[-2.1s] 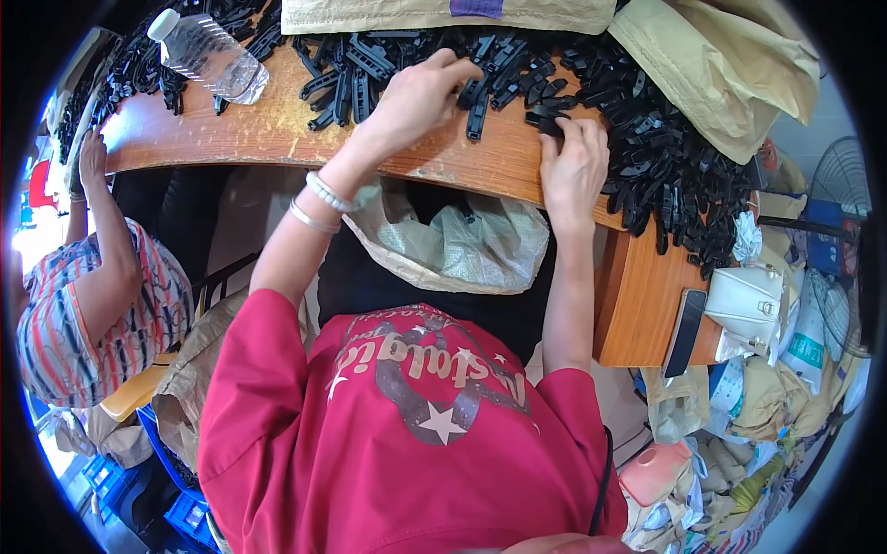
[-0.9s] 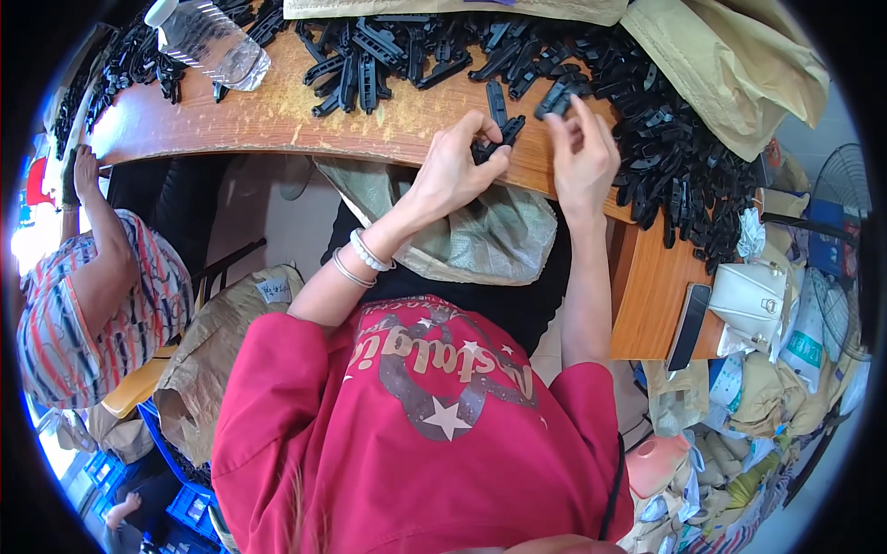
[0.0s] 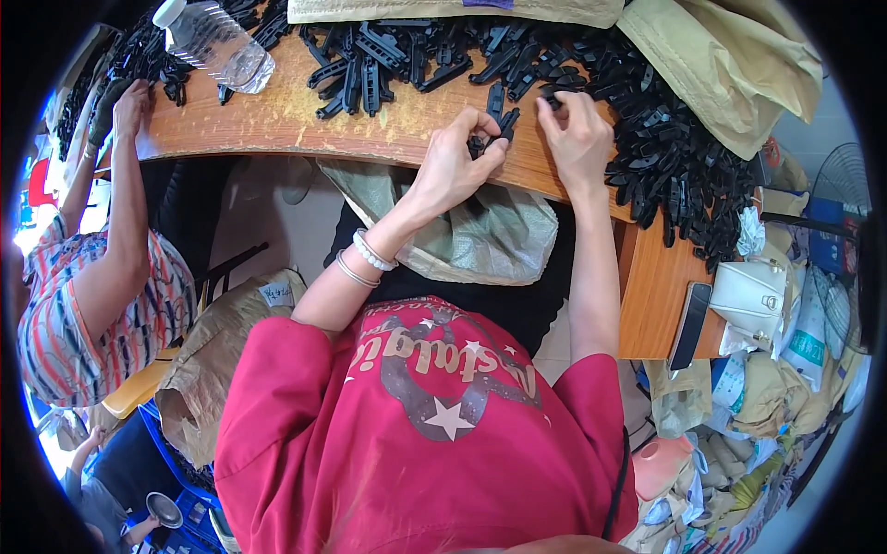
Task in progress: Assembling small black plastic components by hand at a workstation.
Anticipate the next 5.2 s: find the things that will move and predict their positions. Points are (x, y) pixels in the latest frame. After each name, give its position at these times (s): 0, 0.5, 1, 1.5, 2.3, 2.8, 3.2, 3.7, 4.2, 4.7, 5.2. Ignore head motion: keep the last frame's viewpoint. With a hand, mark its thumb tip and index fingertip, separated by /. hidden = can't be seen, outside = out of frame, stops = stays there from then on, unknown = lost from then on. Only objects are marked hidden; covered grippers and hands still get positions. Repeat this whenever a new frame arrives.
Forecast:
long black plastic clip base: (506, 127) (503, 121) (495, 117) (468, 98) (512, 147) hidden hidden hidden hidden hidden hidden
short black plastic clip lever: (553, 100) (542, 110) (538, 104) (545, 101) (513, 160) hidden hidden hidden hidden hidden hidden
long black plastic clip base: (495, 100) (495, 100) (495, 100) (495, 100) (495, 100) (495, 100) (499, 93) (489, 129) (523, 131) (494, 139) hidden
short black plastic clip lever: hidden hidden hidden (538, 95) (538, 95) (538, 95) (545, 92) (532, 147) (514, 155) (490, 152) hidden
left hand: (502, 143)/(489, 137) (501, 139)/(489, 130) (494, 137)/(479, 117) (459, 99)/(470, 94) (501, 171)/(507, 138) (481, 234)/(471, 209) (508, 109)/(480, 97) (483, 121)/(502, 109) (504, 166)/(508, 141) (479, 108)/(478, 142) (500, 62)/(484, 60)
right hand: (540, 104)/(559, 98) (535, 127)/(553, 111) (533, 120)/(545, 93) (552, 112)/(541, 92) (531, 165)/(543, 131) (546, 162)/(543, 154) (535, 100)/(551, 91) (541, 149)/(533, 132) (522, 164)/(539, 129) (545, 144)/(551, 133) (546, 112)/(558, 106)

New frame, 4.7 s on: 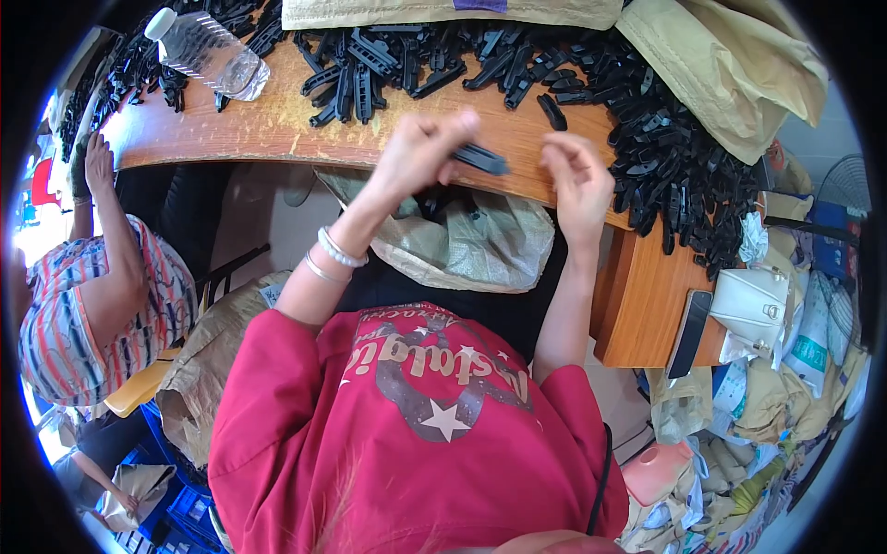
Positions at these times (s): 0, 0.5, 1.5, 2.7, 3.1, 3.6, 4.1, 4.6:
short black plastic clip lever: (552, 112) (553, 118) (510, 168) hidden hidden hidden hidden hidden
long black plastic clip base: hidden (491, 47) (516, 149) hidden hidden hidden hidden hidden
long black plastic clip base: hidden hidden hidden hidden (471, 84) (482, 150) (510, 142) (506, 149)
short black plastic clip lever: hidden hidden hidden (534, 127) (540, 145) (509, 164) (522, 156) (497, 164)
left hand: (473, 116)/(473, 150) (497, 67)/(481, 65) (506, 183)/(512, 147) (480, 118)/(517, 95) (489, 99)/(480, 86) (492, 121)/(506, 118) (508, 169)/(514, 132) (500, 180)/(509, 147)
right hand: (542, 151)/(548, 141) (544, 118)/(557, 112) (528, 167)/(542, 147) (549, 137)/(543, 102) (543, 154)/(549, 123) (528, 166)/(518, 149) (538, 165)/(536, 155) (520, 171)/(527, 154)

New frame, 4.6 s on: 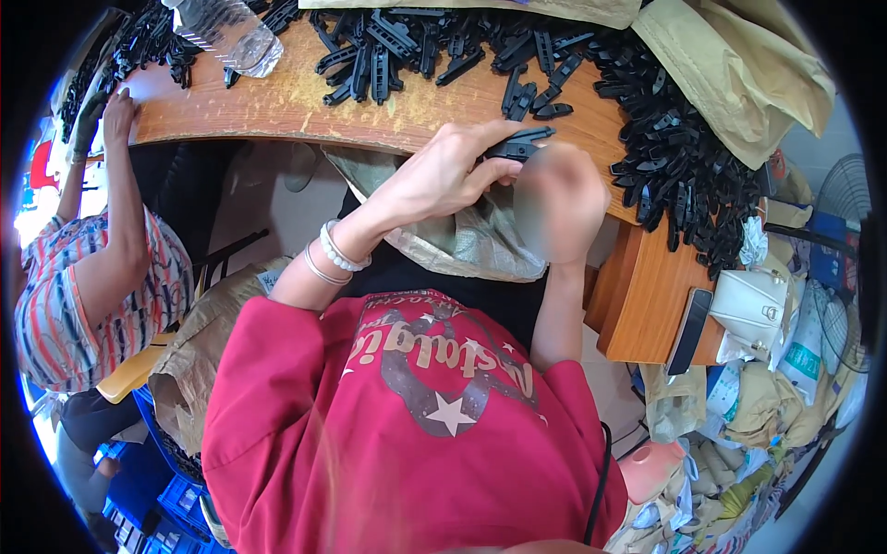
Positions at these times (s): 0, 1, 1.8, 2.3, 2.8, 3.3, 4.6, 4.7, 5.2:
long black plastic clip base: (521, 101) (515, 103) (532, 120) (535, 143) hidden hidden hidden hidden hidden
short black plastic clip lever: (553, 111) (554, 124) (530, 142) (531, 153) hidden hidden hidden hidden hidden
short black plastic clip lever: (545, 97) (545, 97) (545, 97) (545, 97) (545, 97) (586, 122) (508, 92) hidden hidden
long black plastic clip base: (564, 71) (564, 71) (564, 71) (564, 71) (564, 71) (564, 71) (564, 71) (566, 70) (521, 116)
left hand: (517, 165)/(526, 134) (499, 88)/(511, 72) (524, 123)/(525, 119) (522, 164)/(535, 134) (476, 216)/(468, 197) (524, 105)/(507, 98) (546, 59)/(530, 82) (572, 65)/(566, 58) (522, 106)/(519, 96)
right hand: (536, 158)/(544, 142) (553, 134)/(567, 122) (545, 156)/(547, 140) (536, 163)/(553, 139) (569, 151)/(562, 137) (581, 130)/(588, 115) (630, 97)/(644, 85) (627, 73)/(644, 64) (558, 63)/(563, 57)

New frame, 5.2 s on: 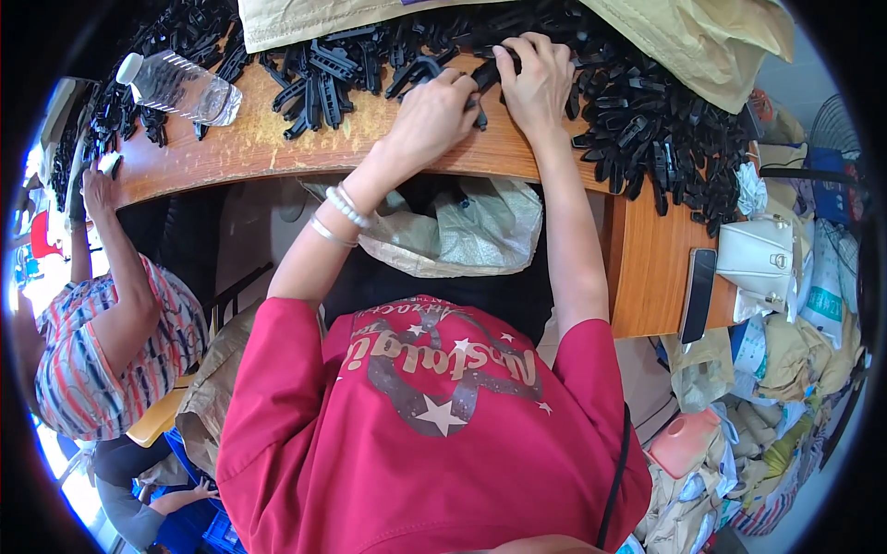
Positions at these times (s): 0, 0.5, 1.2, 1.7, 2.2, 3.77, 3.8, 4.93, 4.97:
long black plastic clip base: (475, 111) (479, 123) (411, 110) (471, 117) (479, 115) (449, 113) (451, 114) (461, 129) (461, 129)
short black plastic clip lever: hidden (514, 92) (512, 87) (483, 134) (480, 131) (489, 137) (487, 136) (466, 138) (465, 138)
left hand: (475, 101)/(470, 91) (464, 126)/(480, 107) (399, 73)/(421, 100) (472, 126)/(473, 122) (477, 148)/(479, 105) (445, 107)/(443, 96) (447, 105)/(448, 98) (461, 160)/(467, 114) (461, 160)/(467, 114)
right hand: (503, 49)/(508, 42) (524, 97)/(514, 79) (511, 93)/(515, 78) (501, 135)/(498, 117) (497, 145)/(507, 125) (504, 140)/(502, 119) (502, 141)/(500, 119) (479, 141)/(491, 122) (479, 142)/(491, 121)

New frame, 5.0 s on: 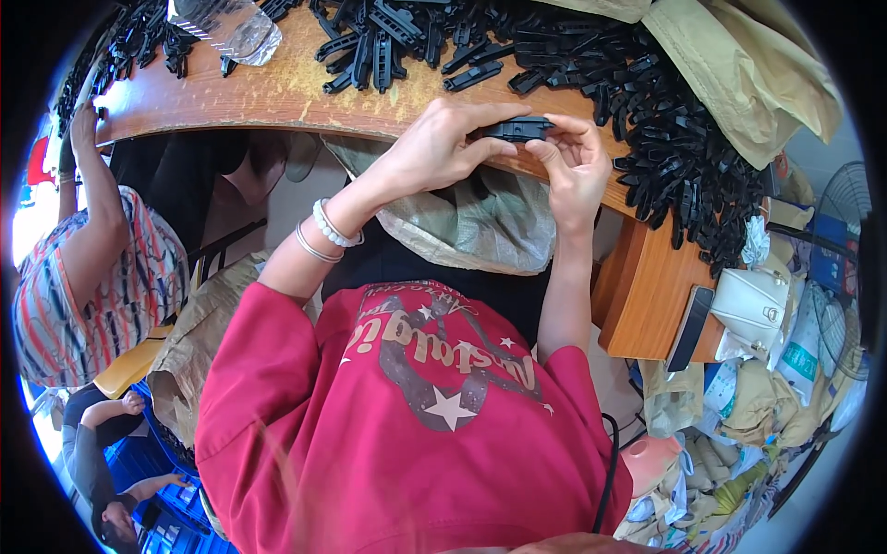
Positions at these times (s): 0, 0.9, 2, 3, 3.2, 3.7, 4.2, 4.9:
long black plastic clip base: (516, 123) (520, 131) (524, 118) (517, 125) (512, 109) (512, 109) (521, 106) (537, 121)
short black plastic clip lever: (517, 133) (524, 139) (526, 127) (593, 127) (581, 111) (575, 107) (552, 130) (542, 136)
left hand: (509, 155)/(525, 111) (521, 156)/(526, 125) (507, 94)/(532, 120) (480, 94)/(507, 106) (482, 87)/(508, 96) (488, 97)/(494, 101) (513, 117)/(515, 93) (534, 146)/(536, 111)
right hand: (529, 140)/(546, 124) (534, 150)/(550, 126) (548, 128)/(545, 117) (625, 112)/(602, 98) (601, 99)/(574, 83) (597, 113)/(579, 93) (563, 140)/(570, 117) (554, 145)/(573, 117)

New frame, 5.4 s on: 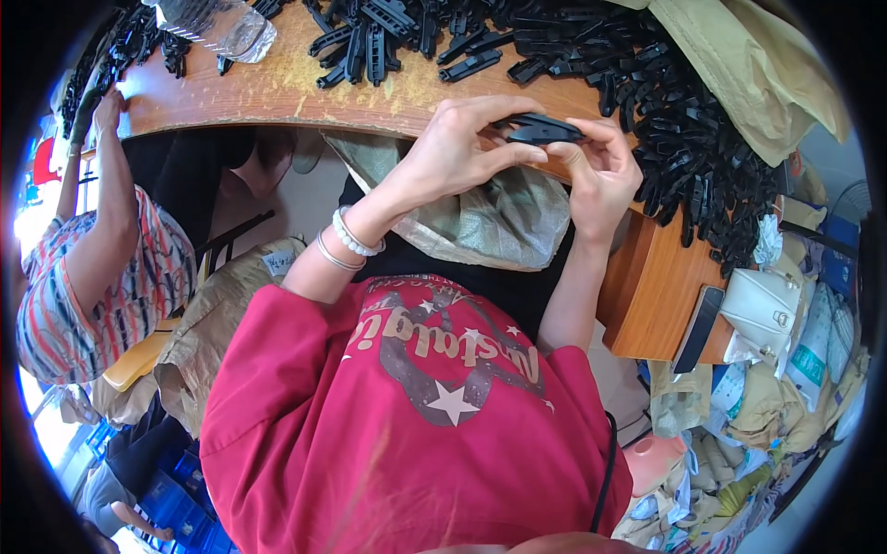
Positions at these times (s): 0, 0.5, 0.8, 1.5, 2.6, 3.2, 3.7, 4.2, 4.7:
long black plastic clip base: (538, 122) (406, 108) hidden hidden hidden hidden hidden hidden hidden
short black plastic clip lever: (541, 134) (408, 121) hidden hidden hidden hidden hidden hidden hidden
long black plastic clip base: (470, 65) (470, 65) (487, 66) (508, 111) (499, 166) hidden hidden hidden hidden
short black plastic clip lever: hidden (568, 73) (555, 102) (567, 123) (510, 172) hidden hidden hidden hidden
long black plastic clip base: hidden hidden hidden hidden hidden hidden (514, 61) (532, 100) (530, 112)
short black plastic clip lever: hidden hidden hidden hidden hidden hidden (587, 102) (551, 115) (526, 126)
left hand: (533, 147)/(535, 110) (421, 39)/(433, 88) (487, 68)/(476, 55) (503, 83)/(530, 89) (511, 186)/(508, 156) (509, 70)/(512, 57) (520, 74)/(515, 64) (541, 127)/(548, 100) (515, 135)/(527, 99)
right hand: (549, 144)/(565, 120) (564, 85)/(574, 68) (556, 108)/(569, 93) (579, 124)/(577, 103) (550, 137)/(549, 119) (536, 97)/(543, 83) (575, 107)/(587, 92) (552, 124)/(558, 113) (530, 138)/(554, 108)

